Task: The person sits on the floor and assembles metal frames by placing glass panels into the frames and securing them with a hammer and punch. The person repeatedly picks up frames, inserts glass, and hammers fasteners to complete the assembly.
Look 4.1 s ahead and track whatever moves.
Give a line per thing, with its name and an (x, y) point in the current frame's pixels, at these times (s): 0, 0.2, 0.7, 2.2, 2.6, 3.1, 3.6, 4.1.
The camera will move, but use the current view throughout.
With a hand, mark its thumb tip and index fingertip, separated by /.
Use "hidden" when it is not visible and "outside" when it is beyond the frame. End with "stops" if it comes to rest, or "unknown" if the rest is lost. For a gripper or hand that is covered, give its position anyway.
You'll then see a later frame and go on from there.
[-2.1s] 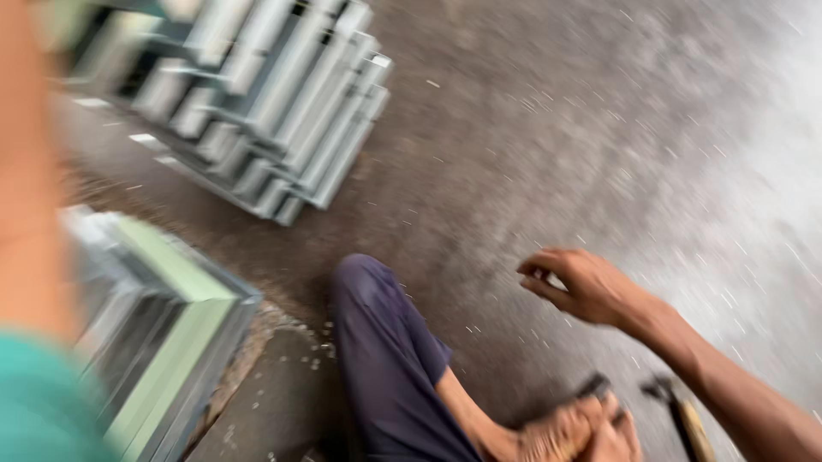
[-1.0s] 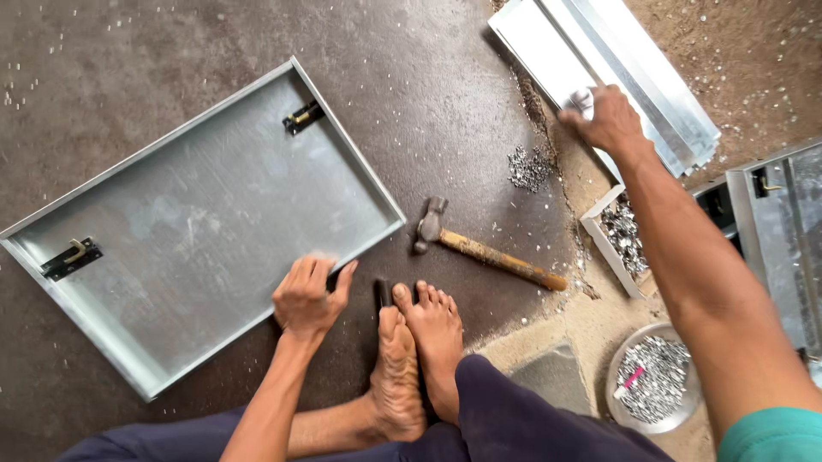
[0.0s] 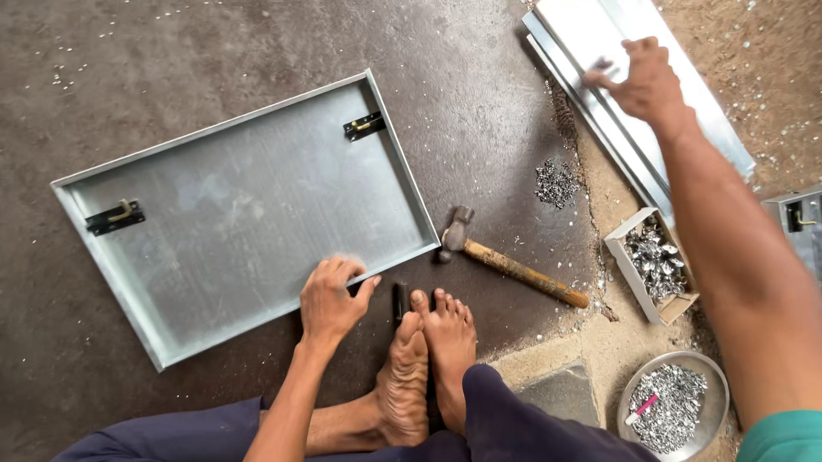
shiny ribbed metal strip: (649, 96) (661, 92) (643, 109) (628, 99) (641, 110) (468, 80) (273, 235) (274, 226)
ball-peen hammer with wooden handle: (509, 266) (509, 266) (509, 266) (509, 266) (509, 266) (509, 266) (509, 266) (483, 254)
left hand: (376, 278)/(361, 278) (378, 280)/(361, 279) (442, 211)/(437, 208) (456, 211)/(454, 211) (449, 216)/(450, 216) (215, 236)/(195, 223) (189, 301)/(164, 254) (150, 301)/(122, 255)
right hand: (582, 74)/(624, 37) (555, 96)/(595, 73) (596, 94)/(621, 54) (594, 89)/(634, 32) (608, 81)/(632, 51) (542, 72)/(549, 45) (403, 215)/(404, 167) (476, 264)/(490, 227)

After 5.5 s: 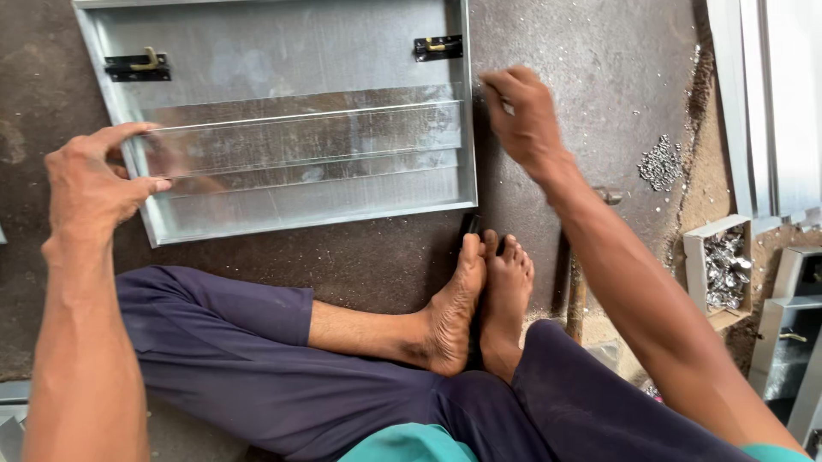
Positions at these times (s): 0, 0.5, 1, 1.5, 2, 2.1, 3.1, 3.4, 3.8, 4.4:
shallow metal tray frame with two latches: (293, 113) (305, 113) (320, 113) (328, 103) (328, 103) (328, 103) (328, 103) (328, 103) (328, 103) (312, 106)
shiny ribbed metal strip: (306, 141) (330, 132) (339, 131) (338, 130) (338, 130) (338, 130) (338, 130) (338, 130) (338, 130) (333, 139)
ball-peen hammer with wooden handle: (577, 272) (577, 272) (577, 272) (588, 253) (572, 159) (593, 148) (553, 141) (542, 140) (520, 135) (594, 246)
dark steel punch: (470, 225) (470, 225) (470, 225) (462, 223) (459, 31) (448, 46) (465, 51) (482, 74) (438, 25) (156, 146)
left hand: (166, 187)/(148, 131) (184, 184)/(166, 126) (243, 174)/(236, 139) (468, 224)/(453, 217) (459, 35)/(455, 12) (458, 50)/(453, 34) (475, 59)/(475, 42) (487, 76)/(487, 52) (456, 30)/(436, 11) (195, 141)/(181, 115)
right hand: (494, 83)/(491, 75) (475, 101)/(489, 121) (549, 159)/(556, 152) (583, 311)/(598, 301) (579, 231)/(567, 240) (585, 227)/(571, 237) outside/(781, 189) (568, 205)/(562, 235) (546, 186)/(537, 191) (643, 163)/(646, 165)

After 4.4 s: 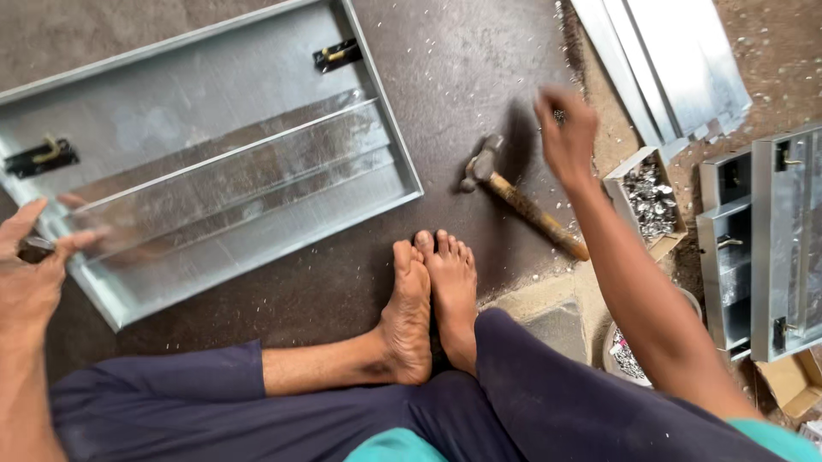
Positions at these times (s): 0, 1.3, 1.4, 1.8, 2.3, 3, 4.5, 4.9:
shiny ribbed metal strip: (231, 180) (246, 163) stops
ball-peen hammer with wooden handle: (524, 205) (517, 197) (525, 201) (504, 162) (725, 223) (487, 197) (514, 213) (523, 188)
dark steel punch: (36, 245) hidden hidden (393, 79) (409, 111) (330, 66) (315, 175) (294, 111)
left hand: (85, 226)/(60, 204) (142, 196)/(139, 188) (275, 146)/(272, 139) (403, 90)/(396, 62) (417, 122)/(413, 106) (343, 59)/(334, 50) (348, 182)/(321, 173) (320, 114)/(305, 110)
right hand: (542, 114)/(546, 115) (528, 221)/(553, 201) (542, 235)/(567, 224) (505, 223)/(500, 230) (612, 202)/(584, 206) (501, 249)/(507, 259) (513, 230)/(536, 199) (546, 243)/(550, 243)

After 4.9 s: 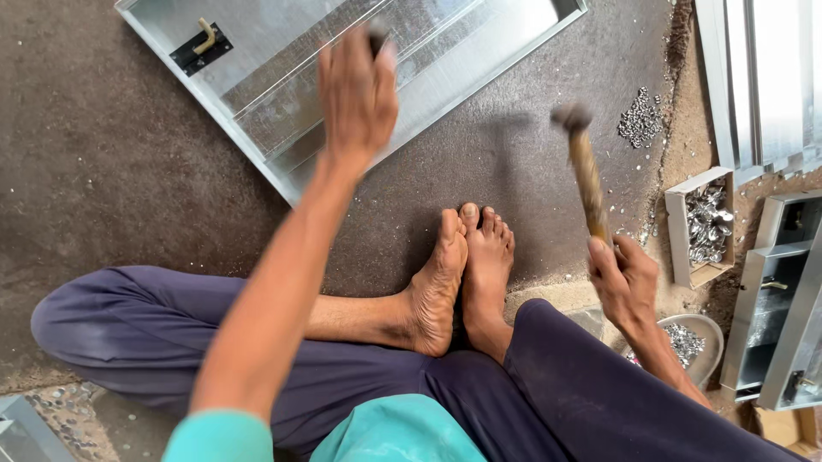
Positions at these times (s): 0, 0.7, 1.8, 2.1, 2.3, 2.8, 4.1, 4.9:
shallow metal tray frame with two latches: (347, 28) (347, 28) (401, 14) outside hidden (268, 53) (244, 61) (244, 61)
ball-peen hammer with wooden handle: (586, 180) (796, 193) (544, 173) (554, 180) stops
dark steel punch: (376, 42) (432, 65) (467, 73) hidden (130, 39) (368, 133) (331, 179) (335, 176)
left hand: (400, 52)/(385, 45) (430, 69)/(435, 51) (499, 75)/(469, 73) outside (254, 70)/(198, 80) (408, 171)/(366, 141) (362, 208)/(332, 184) (370, 208)/(337, 185)
right hand: (595, 242)/(597, 243) (698, 156)/(666, 163) (553, 204)/(571, 188) (552, 36)/(520, 26) (501, 89)/(491, 63) (642, 90)/(652, 84) (439, 14)/(444, 6) (421, 38)/(439, 60)

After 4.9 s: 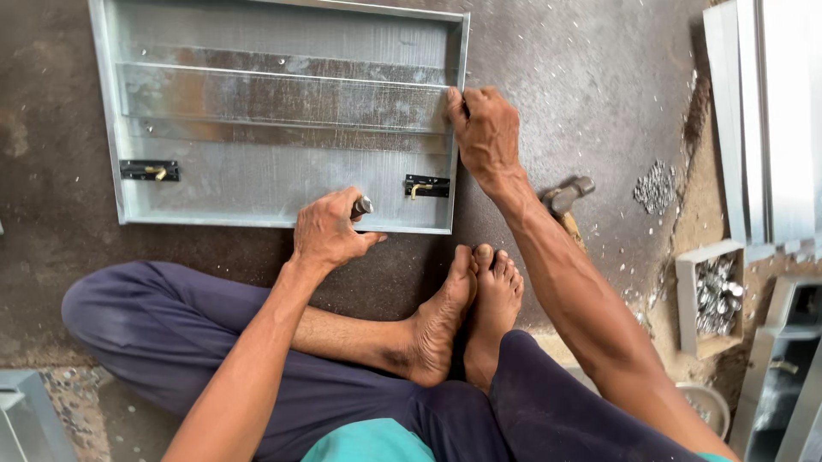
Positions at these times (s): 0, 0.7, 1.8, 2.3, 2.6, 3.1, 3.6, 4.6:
shallow metal tray frame with two latches: (283, 115) (283, 115) (283, 115) (283, 115) (283, 115) (299, 96) (314, 102) (314, 102)
ball-peen hammer with wooden handle: (569, 225) (576, 251) (597, 109) (541, 177) (583, 258) (583, 258) (583, 258) (607, 211)
dark steel punch: (361, 208) (429, 19) (465, 58) (427, 12) (411, 31) (442, 184) (447, 185) (496, 62)
left hand: (389, 240)/(362, 216) (437, 37)/(429, 18) (475, 52)/(463, 27) (446, 13)/outside (432, 44)/(428, 43) (451, 204)/(437, 184) (454, 201)/(438, 186) (502, 73)/(503, 56)
right hand: (454, 96)/(469, 115) (575, 282)/(610, 274) (590, 199)/(583, 216) (542, 239)/(545, 247) (609, 261)/(613, 266) (660, 170)/(665, 169) (608, 139)/(610, 140) (610, 288)/(608, 287)

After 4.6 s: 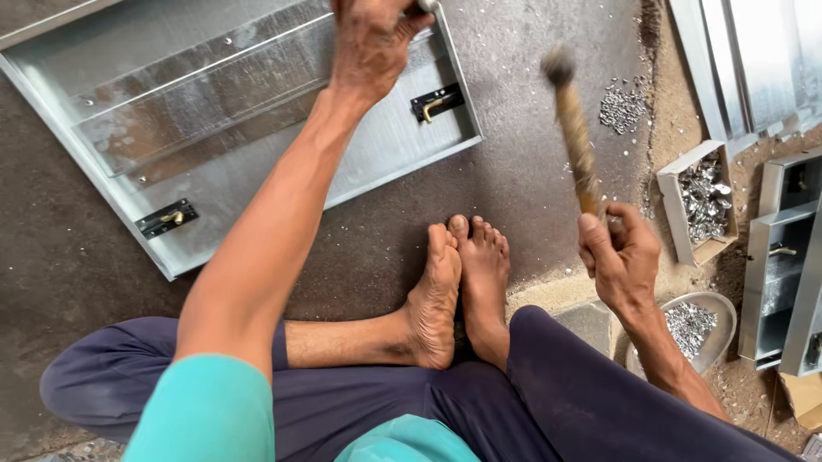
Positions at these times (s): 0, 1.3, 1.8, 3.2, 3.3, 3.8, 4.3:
shallow metal tray frame with two latches: (244, 109) (244, 109) (255, 90) (325, 67) stops
ball-peen hammer with wooden handle: (575, 141) (479, 121) (548, 212) (567, 176) (552, 143) (419, 106) (432, 112)
dark steel punch: (421, 6) outside (257, 215) (334, 153) (336, 152) (267, 53) (348, 69)
left hand: (431, 17)/outside outside (279, 209)/(269, 207) (373, 161)/(337, 159) (376, 162)/(341, 161) (298, 59)/(287, 43) (353, 67)/(353, 40)
right hand: (592, 220)/(592, 218) (519, 184)/(520, 207) (610, 149)/(616, 155) (585, 228)/(594, 231) (567, 209)/(568, 215) (466, 157)/(481, 184) (481, 175)/(488, 197)

